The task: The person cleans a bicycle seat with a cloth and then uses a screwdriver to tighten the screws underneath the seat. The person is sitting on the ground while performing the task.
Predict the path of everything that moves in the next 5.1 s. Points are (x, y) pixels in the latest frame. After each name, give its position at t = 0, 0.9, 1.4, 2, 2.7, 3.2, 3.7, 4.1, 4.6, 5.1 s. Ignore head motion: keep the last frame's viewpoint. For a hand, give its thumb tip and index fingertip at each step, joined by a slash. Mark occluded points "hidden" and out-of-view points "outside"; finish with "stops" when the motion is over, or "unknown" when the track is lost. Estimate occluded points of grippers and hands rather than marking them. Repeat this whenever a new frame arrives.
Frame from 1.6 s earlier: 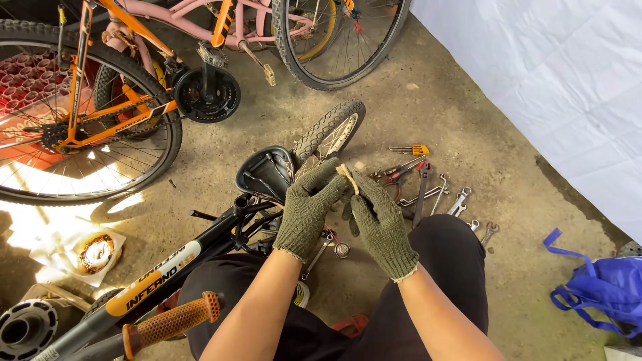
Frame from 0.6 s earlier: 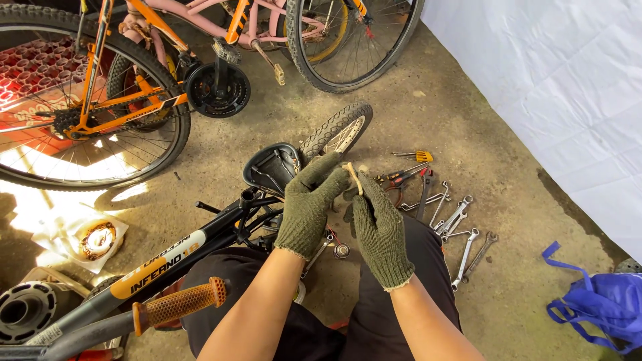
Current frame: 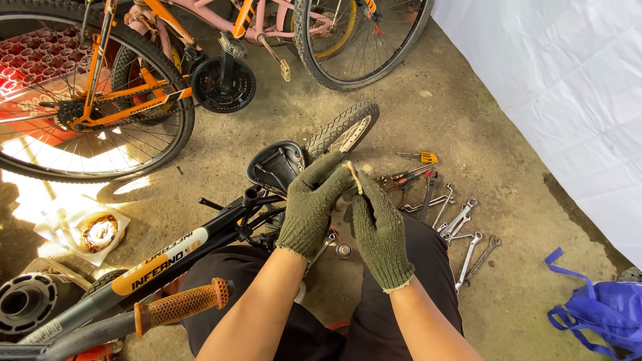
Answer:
beige toothbrush: (356, 178) (362, 172) (358, 175) (352, 175) (358, 174) (351, 164) (352, 168) (354, 171) (360, 168) (358, 164)
left hand: (353, 183)/(342, 157) (357, 181)/(348, 156) (343, 185)/(350, 164) (344, 175)/(336, 160) (354, 180)/(344, 165) (346, 172)/(339, 159) (347, 178)/(346, 164) (340, 177)/(340, 163) (354, 181)/(346, 161) (352, 175)/(346, 158)

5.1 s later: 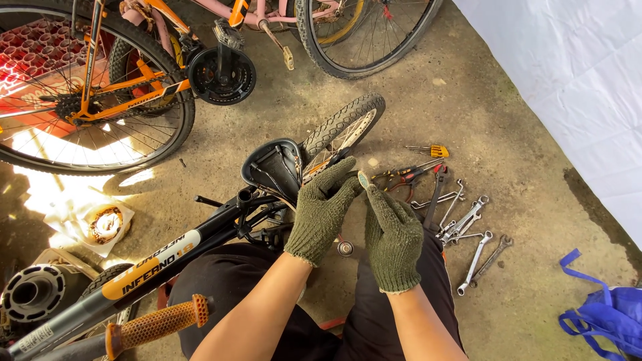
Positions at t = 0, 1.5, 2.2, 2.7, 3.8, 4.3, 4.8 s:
black bicycle seat: (273, 167) (273, 167) (273, 167) (273, 167) (279, 168) (278, 169) (306, 179)
beige toothbrush: (363, 180) (366, 171) (398, 180) (363, 226) stops
left hand: (360, 179)/(354, 159) (351, 178)/(344, 161) (340, 163)/(336, 148) (336, 170)/(331, 159) (295, 188)/(290, 202) (303, 178)/(304, 194) (318, 207)/(317, 205)
right hand: (371, 211)/(369, 186) (374, 195)/(380, 175) (405, 194)/(411, 187) (382, 172)/(387, 157) (353, 187)/(351, 166) (343, 193)/(340, 184) (354, 179)/(359, 174)

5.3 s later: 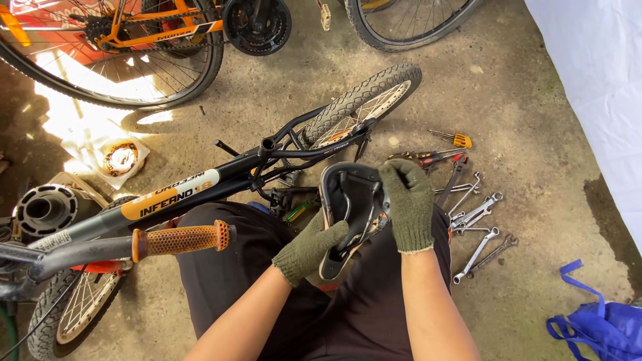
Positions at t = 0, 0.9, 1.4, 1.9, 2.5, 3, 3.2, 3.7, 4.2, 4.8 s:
black bicycle seat: (351, 209) (348, 201) (348, 201) (348, 202) (348, 201) (347, 201) (345, 201) (344, 199) (309, 180) (308, 203)
left hand: (353, 227)/(355, 214) (347, 227)/(352, 199) (351, 230)/(350, 195) (352, 231)/(349, 192) (353, 230)/(351, 192) (353, 231)/(349, 188) (349, 229)/(345, 188) (344, 226)/(347, 199) (299, 193)/(315, 183) (265, 193)/(282, 188)
right hand: (379, 167)/(385, 165) (369, 179)/(374, 168) (372, 177)/(377, 168) (372, 178)/(373, 171) (371, 176)/(374, 169) (372, 177)/(374, 172) (366, 177)/(368, 171) (366, 176)/(372, 163) (379, 156)/(386, 150) (304, 188)/(303, 185)

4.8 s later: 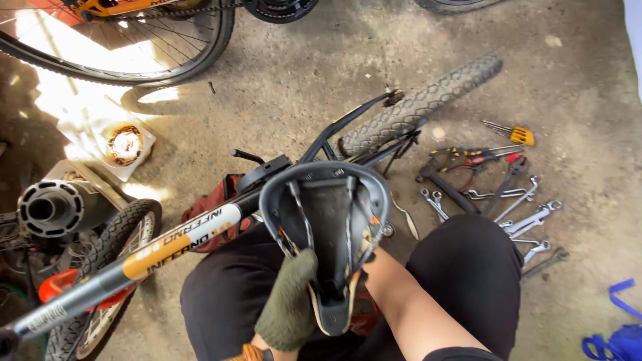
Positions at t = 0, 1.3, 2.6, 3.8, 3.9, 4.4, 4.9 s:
black bicycle seat: (327, 229) (312, 250) (343, 288) (348, 283) (348, 280) (349, 281) (352, 285)
green and yellow screwdriver: hidden (458, 242) outside outside outside outside outside
left hand: (277, 213)/(297, 203) (297, 271)/(319, 246) (333, 318)/(347, 266) (337, 316)/(346, 265) (337, 313)/(344, 263) (341, 314)/(346, 262) (345, 318)/(350, 264)
right hand: (323, 205)/(321, 197) (432, 239)/(434, 224) (517, 297)/outside (520, 295)/outside (521, 297)/outside (504, 300)/outside (501, 290)/outside

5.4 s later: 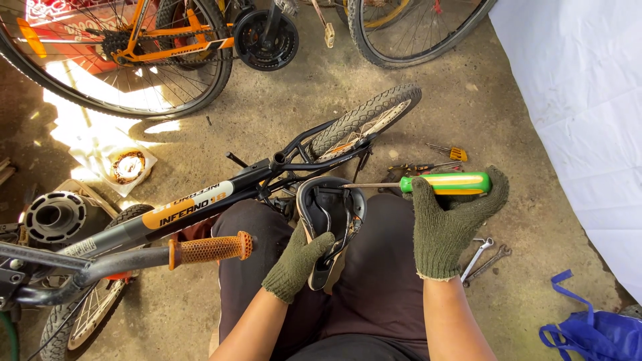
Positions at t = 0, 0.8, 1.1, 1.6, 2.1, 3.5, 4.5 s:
green and yellow screwdriver: (437, 185) (446, 197) (420, 186) (361, 200) (372, 192) (372, 192) (371, 184)
left hand: (328, 240)/(328, 214) (322, 227)/(323, 211) (329, 236)/(344, 222) (334, 218)/(331, 217) (320, 223)/(330, 210) (342, 230)/(338, 206) (319, 222)/(331, 209)
right hand: (416, 182)/(490, 171) (449, 193)/(504, 173) (396, 194)/(417, 163) (358, 203)/(360, 165) (361, 192)/(383, 162) (361, 198)/(368, 175) (363, 193)/(370, 158)

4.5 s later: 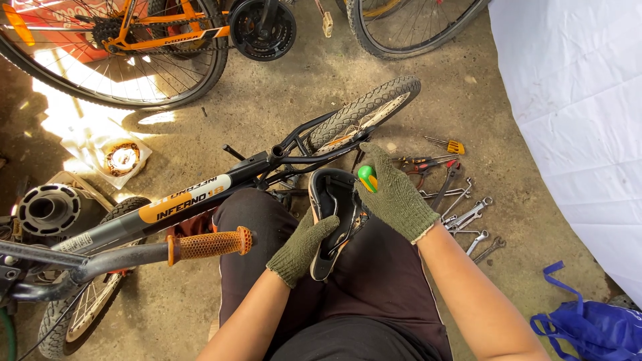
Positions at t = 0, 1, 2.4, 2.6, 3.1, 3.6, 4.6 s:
green and yellow screwdriver: (368, 179) (365, 179) (361, 179) (366, 178) (366, 180) (361, 187) (361, 192)
left hand: (316, 217)/(328, 204) (335, 221)/(337, 208) (336, 221)/(335, 206) (334, 214)/(333, 206) (331, 215)/(332, 210) (333, 214)/(330, 209) (337, 229)/(333, 199)
right hand: (361, 188)/(368, 153) (358, 188)/(359, 144) (358, 185)/(360, 156) (356, 184)/(364, 158) (357, 186)/(360, 157) (358, 190)/(353, 160) (356, 190)/(358, 168)

